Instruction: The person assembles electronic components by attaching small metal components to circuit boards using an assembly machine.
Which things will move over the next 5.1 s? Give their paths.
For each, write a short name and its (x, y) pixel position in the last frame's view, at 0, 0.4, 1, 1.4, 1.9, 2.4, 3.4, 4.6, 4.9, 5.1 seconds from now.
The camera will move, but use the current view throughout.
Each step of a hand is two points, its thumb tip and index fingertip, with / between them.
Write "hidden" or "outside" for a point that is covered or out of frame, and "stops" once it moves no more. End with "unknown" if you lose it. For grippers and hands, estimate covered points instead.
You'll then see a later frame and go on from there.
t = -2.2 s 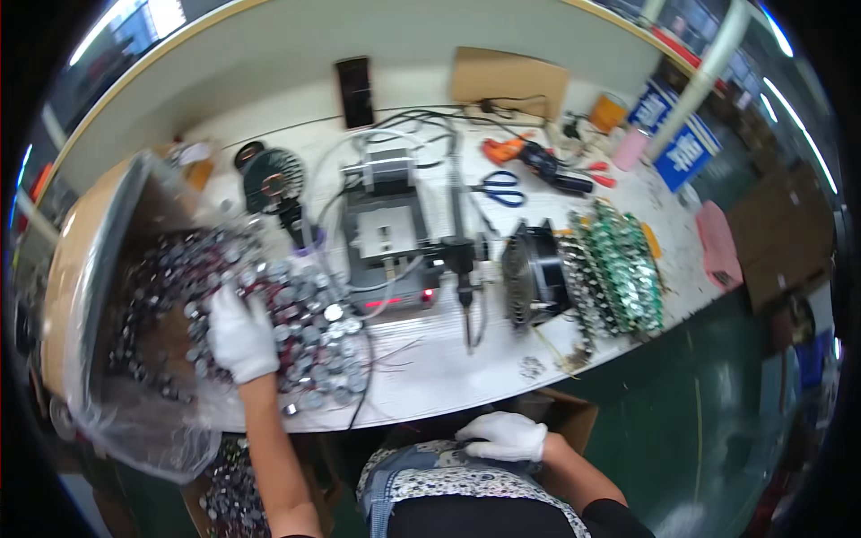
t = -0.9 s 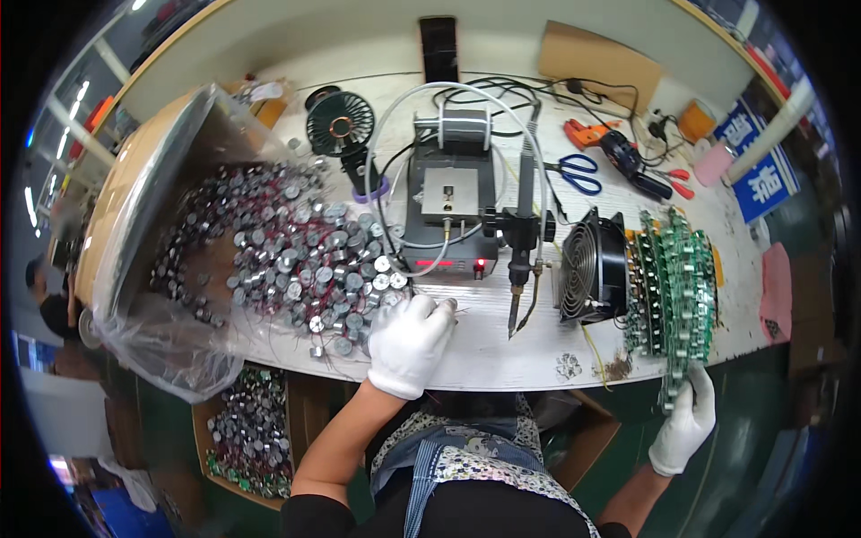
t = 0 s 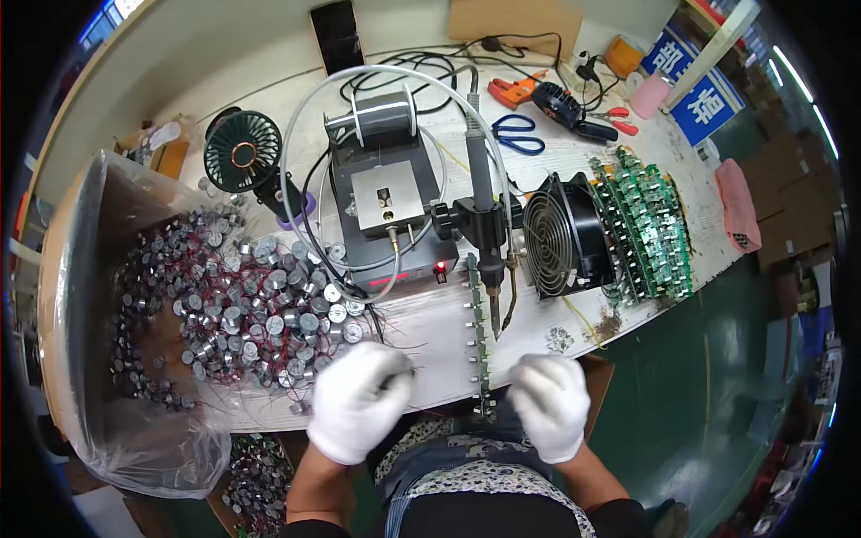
green circuit board strip: (478, 336) (469, 322) (501, 344) (492, 332) (490, 339) (512, 306) (500, 259) (500, 247) (503, 248) (497, 253)
small round metal motor with wires: hidden (397, 352) (400, 351) (403, 348) (424, 345) hidden hidden hidden hidden hidden
left hand: (399, 373)/(402, 365) (461, 377)/(458, 371) (467, 370)/(463, 366) (464, 367)/(466, 366) (473, 363)/(463, 362) (467, 359)/(462, 359) (470, 344)/(467, 348) stops
right hand: (511, 389)/(517, 369) (468, 394)/(489, 343) (513, 385)/(517, 352) (496, 380)/(500, 356) (496, 380)/(507, 347) (505, 391)/(524, 330) (500, 347)/(519, 297) (505, 344)/(522, 292) (501, 339)/(514, 293) (498, 340)/(508, 295)

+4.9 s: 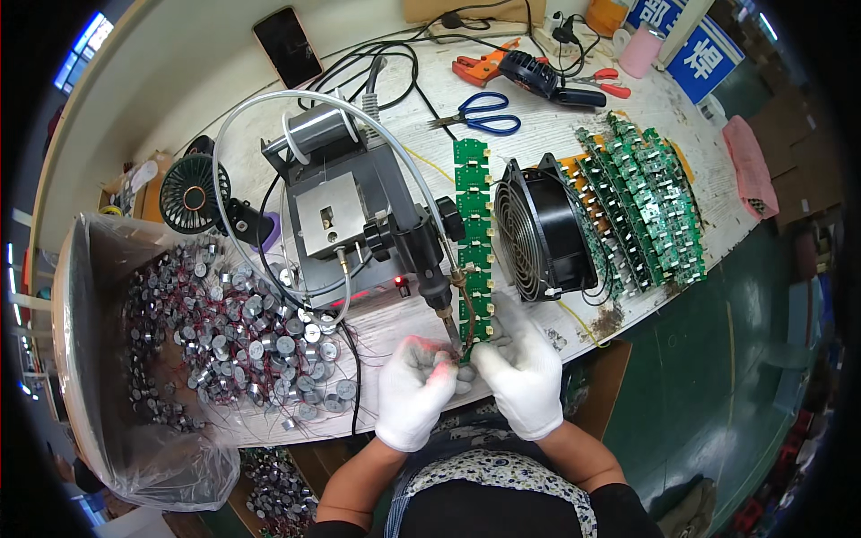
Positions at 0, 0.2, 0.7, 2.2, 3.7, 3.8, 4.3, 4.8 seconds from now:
green circuit board strip: (475, 247) (470, 253) (470, 258) (466, 267) (468, 271) (469, 270) (476, 263) (468, 286)

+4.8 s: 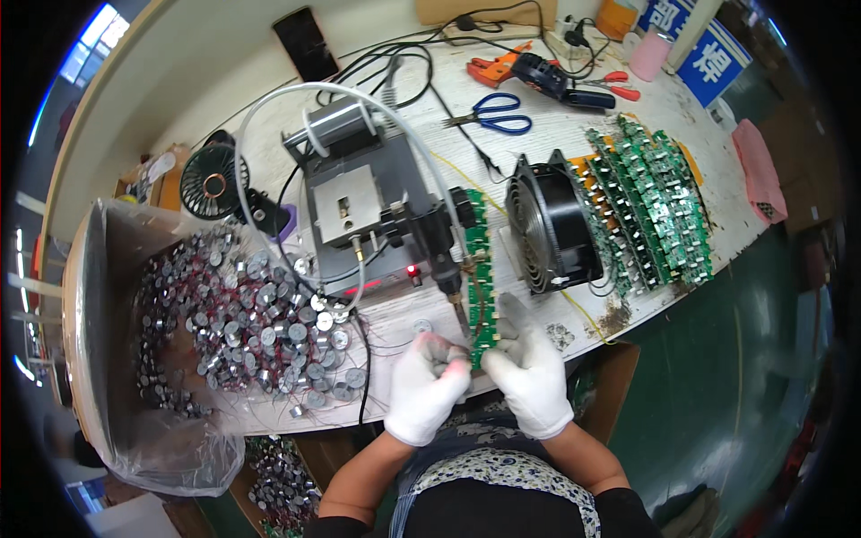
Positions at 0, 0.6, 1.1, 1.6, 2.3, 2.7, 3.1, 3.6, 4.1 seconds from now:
green circuit board strip: (480, 280) (493, 305) (492, 306) (491, 302) (489, 302) (480, 314) (464, 327) (473, 322) (470, 320)
small round metal motor with wires: hidden hidden hidden hidden (345, 338) (346, 334) (432, 395) (416, 373) (401, 352)
left hand: (463, 357)/(457, 356) (359, 402)/(353, 398) (404, 426)/(420, 409) (380, 385)/(379, 377) (362, 383)/(360, 363) (363, 367)/(355, 339) (446, 398)/(414, 364) (425, 389)/(433, 381) (461, 380)/(462, 372)
right hand: (487, 353)/(501, 298) (502, 371)/(494, 349) (502, 369)/(493, 347) (502, 369)/(494, 344) (499, 370)/(489, 351) (493, 379)/(482, 366) (467, 397)/(467, 374) (480, 384)/(478, 375) (476, 379)/(478, 367)

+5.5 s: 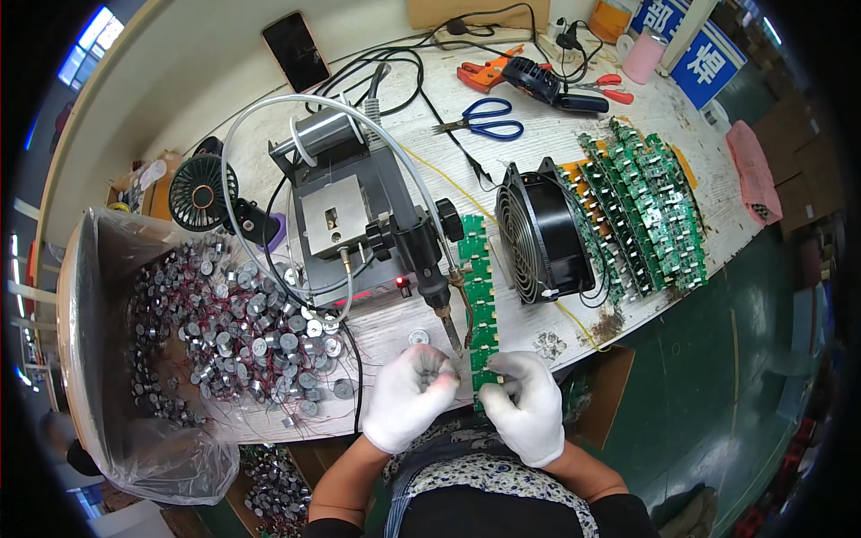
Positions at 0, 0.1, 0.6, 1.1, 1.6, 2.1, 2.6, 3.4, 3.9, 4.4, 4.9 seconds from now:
green circuit board strip: (479, 309) (478, 304) (468, 284) (463, 271) (472, 268) (471, 275) (469, 277) (467, 279) (468, 276) (463, 288) (466, 288)
left hand: (451, 376)/(447, 371) (452, 376)/(449, 371) (450, 371)/(449, 369) (447, 359)/(444, 362) (451, 354)/(446, 357) (449, 359)/(444, 361) (447, 362)/(442, 363) stops
right hand: (481, 391)/(489, 362) (480, 387)/(492, 357) (469, 376)/(483, 345) (464, 369)/(477, 336) (466, 364)/(484, 333) (466, 367)/(482, 337) (466, 370)/(479, 342) (464, 372)/(479, 344) (466, 374)/(482, 346) (463, 372)/(475, 345) (468, 369)/(479, 339)

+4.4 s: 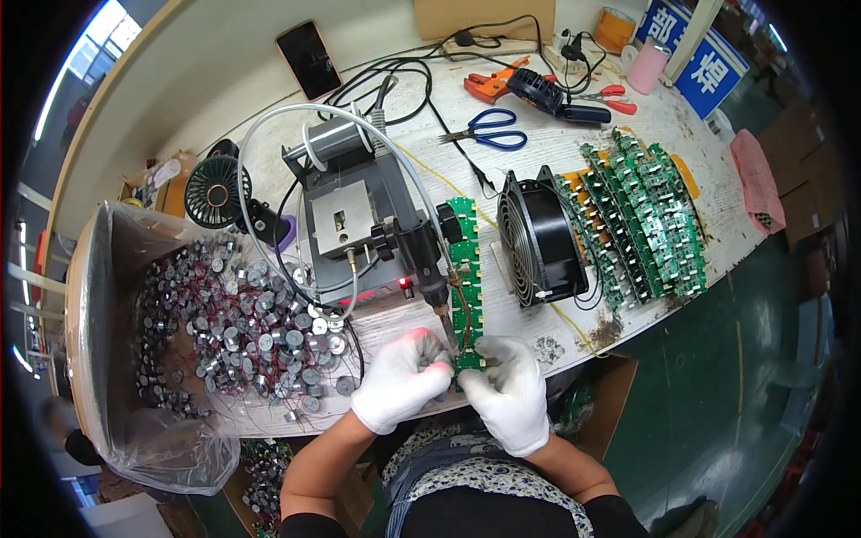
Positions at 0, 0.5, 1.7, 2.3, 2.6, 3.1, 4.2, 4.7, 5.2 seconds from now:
green circuit board strip: (465, 292) (469, 292) (475, 276) (471, 291) (471, 291) (471, 287) (473, 287) (478, 312) (477, 329)
left hand: (445, 367)/(440, 368) (446, 369)/(445, 368) (448, 362)/(441, 357) (447, 368)/(443, 368) (450, 367)/(449, 365) (448, 361)/(449, 362) (449, 360)/(448, 361) (464, 381)/(460, 381) (346, 389)/(341, 376)
right hand: (463, 373)/(476, 348) (468, 370)/(480, 342) (464, 363)/(482, 334) (465, 370)/(482, 339) (464, 373)/(482, 342) (465, 372)/(481, 341) (464, 374)/(482, 348) (482, 383)/(491, 352) (481, 392)/(479, 375)

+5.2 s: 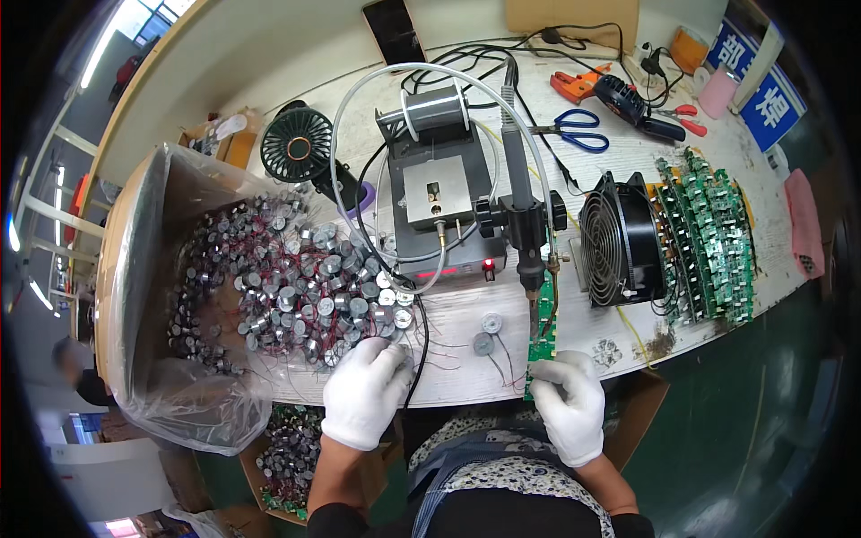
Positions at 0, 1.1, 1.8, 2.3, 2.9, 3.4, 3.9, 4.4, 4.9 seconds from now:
green circuit board strip: (543, 323) (527, 327) (536, 315) (527, 325) (540, 321) (534, 326) (541, 310) (542, 294) (550, 287)
left hand: (401, 365)/(400, 352) (488, 403)/(501, 387) (516, 407)/(527, 400) (482, 373)/(486, 365) (499, 369)/(495, 363) (511, 371)/(501, 366) (510, 358)/(506, 358) (509, 345)/(503, 346) (512, 347)/(504, 342)
right hand: (537, 386)/(538, 368) (517, 398)/(522, 373) (528, 387)/(528, 374) (526, 384)/(525, 374) (538, 386)/(543, 361) (530, 389)/(535, 367) (526, 387)/(544, 361) (522, 373)/(540, 350) (527, 374)/(546, 354)

